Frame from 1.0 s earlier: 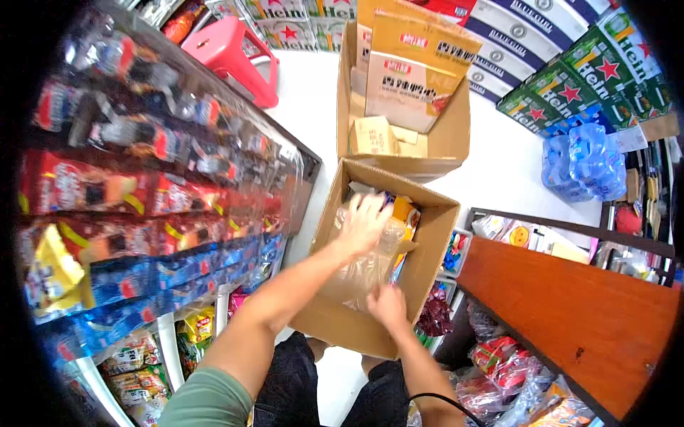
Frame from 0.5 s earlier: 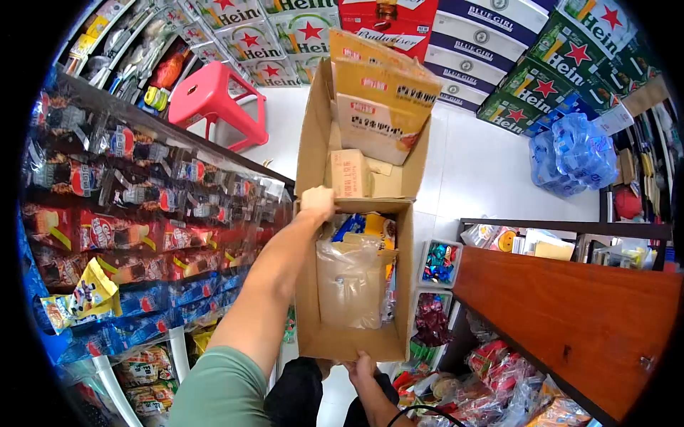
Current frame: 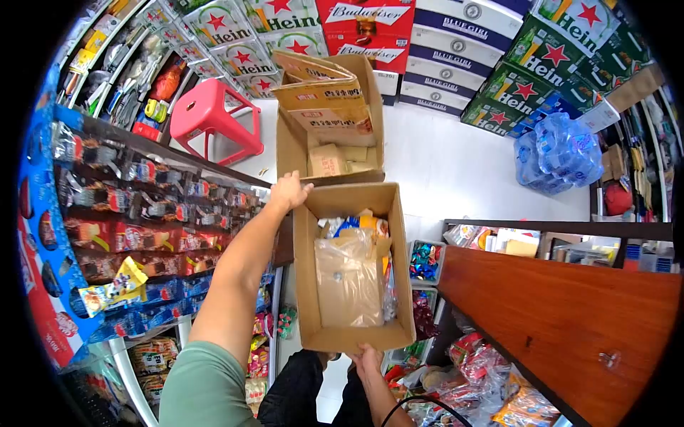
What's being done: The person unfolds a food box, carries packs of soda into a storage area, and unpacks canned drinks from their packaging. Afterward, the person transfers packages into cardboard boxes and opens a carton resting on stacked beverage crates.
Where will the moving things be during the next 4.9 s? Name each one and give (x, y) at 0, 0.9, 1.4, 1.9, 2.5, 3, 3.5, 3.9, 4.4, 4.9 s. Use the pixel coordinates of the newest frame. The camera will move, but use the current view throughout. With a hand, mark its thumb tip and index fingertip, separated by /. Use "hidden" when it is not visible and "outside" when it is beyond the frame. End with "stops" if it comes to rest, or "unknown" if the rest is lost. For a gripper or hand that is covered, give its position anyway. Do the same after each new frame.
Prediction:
open cardboard box with snack packs and plastic wrap: (353, 268) (389, 310) (413, 296) (425, 178) (491, 133) stops
open cardboard box with flattened orange cartons: (329, 123) (330, 137) (295, 126) (287, 121) (276, 131) stops
left hand: (310, 186)/(295, 175) (347, 175)/(334, 177) (343, 113)/(329, 120) (309, 99)/(296, 100) (312, 147)/(303, 149) (397, 38)/(391, 47) outside unknown
right hand: (361, 343)/(363, 336) (382, 387)/(377, 390) (369, 377)/(368, 376) (402, 222)/(392, 220) (443, 107)/(433, 113) (507, 65)/(501, 69) outside unknown

